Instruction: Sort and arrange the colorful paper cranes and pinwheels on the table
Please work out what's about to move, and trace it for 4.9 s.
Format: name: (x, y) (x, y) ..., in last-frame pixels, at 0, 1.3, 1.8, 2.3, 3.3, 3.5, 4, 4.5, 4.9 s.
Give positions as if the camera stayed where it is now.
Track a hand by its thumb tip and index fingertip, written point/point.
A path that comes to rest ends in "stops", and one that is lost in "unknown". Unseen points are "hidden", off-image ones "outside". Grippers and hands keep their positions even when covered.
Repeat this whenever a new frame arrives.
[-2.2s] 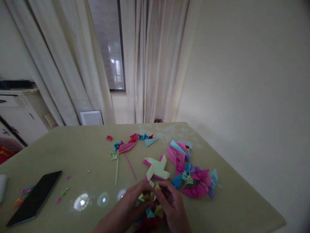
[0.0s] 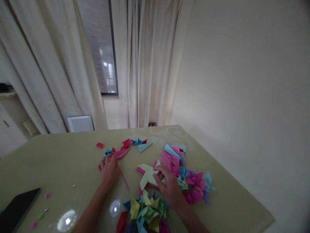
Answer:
light blue paper plane: (144, 147) (150, 147) (149, 150) (148, 153) (157, 141) (168, 150) (169, 148) stops
pink paper plane: (120, 153) (120, 154) (120, 154) (120, 154) (120, 155) (122, 153) (153, 155) (169, 157) (169, 157)
small blue and red origami bunch: (109, 152) (109, 152) (109, 152) (109, 152) (109, 152) (109, 152) (109, 152) (110, 151) (121, 154)
left hand: (115, 160)/(115, 156) (113, 161)/(115, 160) (113, 161)/(115, 160) (113, 161)/(115, 160) (114, 161)/(116, 159) (117, 161)/(120, 160) (155, 172)/(161, 161) (114, 153)/(115, 149) (126, 154)/(125, 148)
right hand: (154, 174)/(152, 171) (142, 155)/(144, 152) unknown

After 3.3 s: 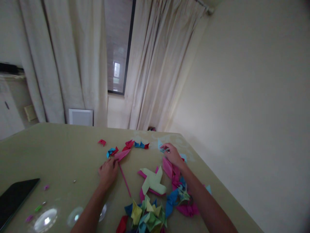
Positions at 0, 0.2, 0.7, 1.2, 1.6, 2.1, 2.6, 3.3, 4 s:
light blue paper plane: (161, 147) (171, 158) (172, 156) stops
pink paper plane: (122, 155) (124, 154) (154, 161) (170, 165) stops
small blue and red origami bunch: (112, 153) (112, 153) (112, 153) (113, 150) (124, 155) (149, 179) (139, 203) (132, 210) (132, 210)
pile of multicolored origami: (145, 217) (145, 217) (145, 217) (145, 217) (145, 217) (145, 217) (143, 222) (140, 223) (141, 215)
left hand: (115, 161)/(117, 159) (119, 161)/(121, 161) (158, 178)/(165, 168) (117, 152)/(117, 148) (129, 155)/(128, 149) (151, 185)/(152, 167) (133, 205)/(135, 191) (131, 204)/(134, 190) (126, 149)/(128, 149)
right hand: (166, 153)/(159, 148) (176, 159)/(169, 156) (159, 160)/(156, 155) (178, 159)/(176, 155) (169, 166)/(167, 163) (154, 175)/(153, 176) (156, 209)/(153, 199) (153, 222)/(155, 200) (166, 211)/(166, 201)

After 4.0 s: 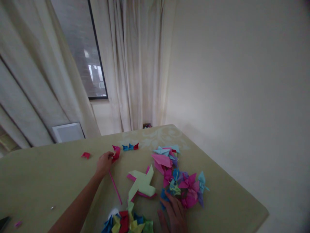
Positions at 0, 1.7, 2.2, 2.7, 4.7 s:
light green stick: (91, 193) (91, 193) (91, 193) (91, 193) (91, 177)
red paper crane: (116, 153) (166, 180) stops
small blue origami pair: (128, 148) (130, 147) (137, 153) (115, 195) (115, 208)
left hand: (112, 155)/(114, 155) (135, 149)/(129, 140) (138, 154)/(138, 152) (121, 194)/(121, 184) (80, 199)/(84, 193)

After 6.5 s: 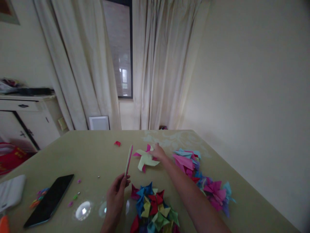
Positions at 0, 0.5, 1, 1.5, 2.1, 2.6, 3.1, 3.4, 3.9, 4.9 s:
light green stick: (127, 165) (148, 169) (152, 174) (170, 178) (177, 184) (159, 151) (163, 174) (163, 170) (160, 152) hidden
pink stick: (129, 161) (149, 170) (153, 175) (176, 184) (180, 194) (157, 156) (165, 186) (163, 181) (157, 159) (169, 177)
left hand: (128, 177)/(127, 174) (139, 186)/(139, 181) (135, 184)/(136, 179) (136, 183)/(135, 182) (135, 181)/(134, 181) (129, 179)/(130, 179) (129, 177)/(132, 181) (124, 177)/(128, 181) (123, 178)/(127, 181) (129, 178)/(132, 182)
right hand: (147, 152)/(150, 146) (148, 164)/(146, 169) (163, 164)/(161, 168) (176, 169)/(171, 177) (177, 179)/(173, 186) (155, 145)/(153, 150) (163, 172)/(160, 177) (160, 167)/(158, 174) (158, 147)/(155, 153) unknown

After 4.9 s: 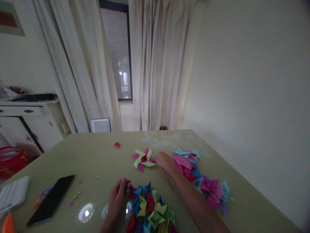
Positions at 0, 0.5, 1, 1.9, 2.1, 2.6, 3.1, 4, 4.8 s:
small red origami piece: (117, 145) (118, 144) (126, 155) (145, 180) (145, 180) (145, 180) (147, 190) (141, 189) hidden
pile of multicolored origami: (151, 210) (151, 210) (151, 210) (151, 210) (151, 210) (151, 210) (148, 213) (143, 200) (146, 197)
left hand: (126, 178)/(130, 182) (124, 150)/(121, 144) (122, 148)/(122, 149) (145, 157)/(145, 160) (144, 159)/(144, 160) (147, 170)/(147, 173) (148, 185)/(150, 187) unknown

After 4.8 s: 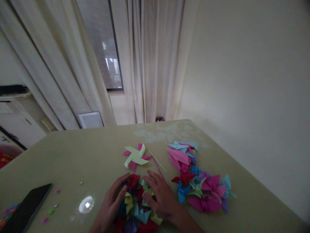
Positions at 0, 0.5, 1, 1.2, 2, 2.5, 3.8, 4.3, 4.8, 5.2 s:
pile of multicolored origami: (137, 205) (137, 206) (138, 208) (138, 211) (133, 229) stops
left hand: (126, 186)/(129, 176) (128, 186)/(131, 176) (132, 189)/(134, 178) (133, 189)/(135, 177) (129, 188)/(134, 177) (133, 189)/(135, 177) stops
right hand: (142, 196)/(142, 178) (141, 197)/(141, 176) (139, 201)/(140, 177) (139, 201)/(141, 175) (138, 198)/(140, 176) (138, 200)/(140, 177) stops

